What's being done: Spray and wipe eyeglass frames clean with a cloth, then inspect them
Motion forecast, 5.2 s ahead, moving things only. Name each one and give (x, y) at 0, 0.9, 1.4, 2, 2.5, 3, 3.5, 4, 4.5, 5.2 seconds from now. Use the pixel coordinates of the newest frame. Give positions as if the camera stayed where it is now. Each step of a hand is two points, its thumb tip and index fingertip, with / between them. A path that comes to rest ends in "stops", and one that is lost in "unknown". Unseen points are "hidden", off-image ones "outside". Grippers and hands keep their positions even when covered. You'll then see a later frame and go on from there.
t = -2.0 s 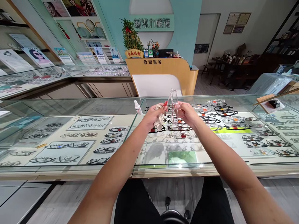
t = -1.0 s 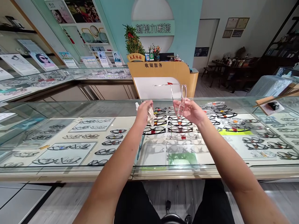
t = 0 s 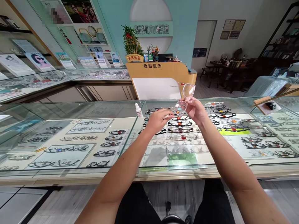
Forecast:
clear pink eyeglasses: (184, 100) (183, 100) (183, 100) (189, 97) (189, 97) (191, 97) (186, 102) (174, 106) (167, 112) (179, 104)
beige cleaning cloth: (166, 116) (170, 122) (171, 123) (148, 113) (145, 112) (141, 111) (163, 120) (158, 118) (159, 116) (157, 115)
small white spray bottle: (139, 111) (139, 111) (139, 111) (138, 110) (138, 110) (133, 100) (152, 107) (151, 106) (154, 108) (154, 106)
left hand: (175, 115)/(175, 118) (183, 123)/(180, 126) (184, 124)/(180, 128) (148, 97)/(148, 101) (144, 113)/(137, 110) (140, 101)/(139, 101) (161, 114)/(157, 110) (140, 92)/(156, 107) (160, 101)/(160, 109) (156, 102)/(158, 107)
right hand: (186, 102)/(188, 101) (185, 101)/(183, 101) (185, 100)/(185, 100) (190, 96)/(191, 96) (191, 98)/(193, 98) (191, 99)/(195, 98) (188, 99)/(190, 100) (173, 107)/(178, 108) (167, 113)/(171, 115) (178, 103)/(182, 105)

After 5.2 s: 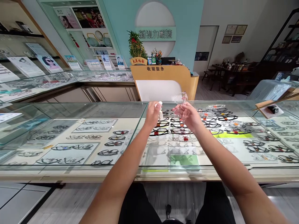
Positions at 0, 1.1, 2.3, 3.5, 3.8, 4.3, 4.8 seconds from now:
clear pink eyeglasses: (182, 106) (184, 106) (183, 103) (178, 103) stops
beige cleaning cloth: (161, 116) hidden (168, 118) (179, 122) (178, 121) (174, 119) (178, 121)
small white spray bottle: (159, 107) (143, 110) stops
left hand: (160, 103)/(161, 108) (149, 109)/(145, 114) (169, 105)/(170, 109) (180, 115)/(179, 117) (181, 118)/(180, 113) (178, 112)/(177, 109) (175, 111)/(177, 116)
right hand: (181, 104)/(185, 107) (185, 104)/(187, 105) (185, 103)/(186, 106) (180, 105)/(182, 109) (180, 105)/(181, 108) (176, 107)/(178, 111) (178, 106)/(180, 110)

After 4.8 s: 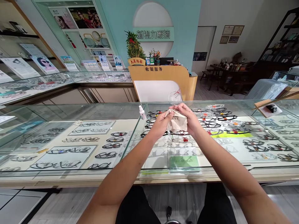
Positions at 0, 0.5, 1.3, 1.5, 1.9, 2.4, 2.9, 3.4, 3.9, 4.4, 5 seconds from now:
clear pink eyeglasses: (176, 103) (175, 104) (177, 103) (177, 103) (179, 104) (175, 103) (177, 101) (172, 111) (172, 112) (171, 117) (171, 113)
beige cleaning cloth: (178, 122) (174, 122) (175, 121) (173, 120) (174, 120) (169, 118) (167, 115) (165, 113) (167, 114) (164, 117) (165, 116)
left hand: (175, 112)/(176, 116) (180, 114)/(177, 113) (181, 117)/(178, 114) (181, 115)/(175, 113) (182, 117)/(176, 115) (177, 111)/(172, 112) unknown
right hand: (178, 106)/(180, 111) (176, 107)/(177, 112) (179, 106)/(179, 109) (176, 114)/(177, 108) (180, 118)/(180, 109) (176, 115)/(173, 109) (179, 105)/(175, 107) (174, 113)/(173, 116) (174, 114)/(172, 118) (169, 119)/(167, 122) (174, 116)/(173, 120)

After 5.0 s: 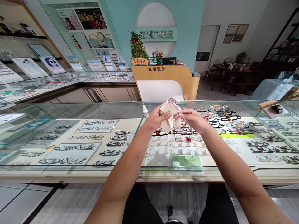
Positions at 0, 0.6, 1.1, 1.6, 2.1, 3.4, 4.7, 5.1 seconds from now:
clear pink eyeglasses: (175, 112) (173, 114) (176, 113) (174, 115) (186, 103) (177, 112) (179, 51) (182, 54)
beige cleaning cloth: (169, 115) (168, 116) (169, 116) (168, 115) (136, 105) (133, 114) stops
left hand: (174, 112)/(173, 107) (177, 111)/(171, 108) (168, 104)/(169, 111) (174, 108)/(170, 111) (124, 93)/(127, 96) (180, 118)/(173, 101) (175, 63)/(144, 32) (177, 63)/(151, 43)
right hand: (178, 115)/(176, 119) (173, 118)/(170, 121) (175, 117)/(172, 120) (174, 118)/(171, 122) (188, 104)/(186, 108) (185, 114)/(185, 119) (249, 38)/(229, 84) (255, 28)/(243, 83)

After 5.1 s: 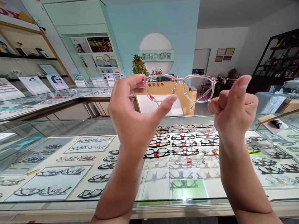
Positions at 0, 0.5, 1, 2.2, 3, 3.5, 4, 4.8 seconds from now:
left hand: (175, 95)/(150, 78) (172, 92)/(148, 80) (169, 94)/(154, 79) (171, 98)/(154, 73) (173, 96)/(147, 70) (178, 100)/(152, 71) (180, 100)/(155, 71) (181, 98)/(156, 76)
right hand: (246, 74)/(242, 113) (196, 97)/(204, 80) (202, 93)/(203, 79) (189, 96)/(197, 75) (200, 90)/(201, 72) (214, 81)/(204, 79) (213, 79)/(202, 80) (202, 83)/(197, 93)

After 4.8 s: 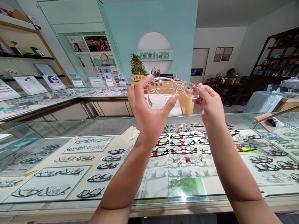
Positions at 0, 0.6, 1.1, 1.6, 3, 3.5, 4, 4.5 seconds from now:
clear pink eyeglasses: (176, 88) (173, 86) (177, 87) (171, 97) (162, 119) (156, 124) (158, 125) (158, 125)
left hand: (178, 97)/(154, 76) (170, 93)/(152, 73) (163, 85)/(169, 88) (169, 90)/(176, 99) (28, 94)/(45, 90) (27, 93)/(26, 82) (18, 83)/(15, 78) unknown
right hand: (198, 82)/(195, 92) (197, 84)/(195, 93) (187, 95)/(183, 91) (172, 108)/(168, 101) (163, 123)/(165, 124) (153, 124)/(159, 124) (184, 130)/(185, 133) (271, 155)/(268, 154)

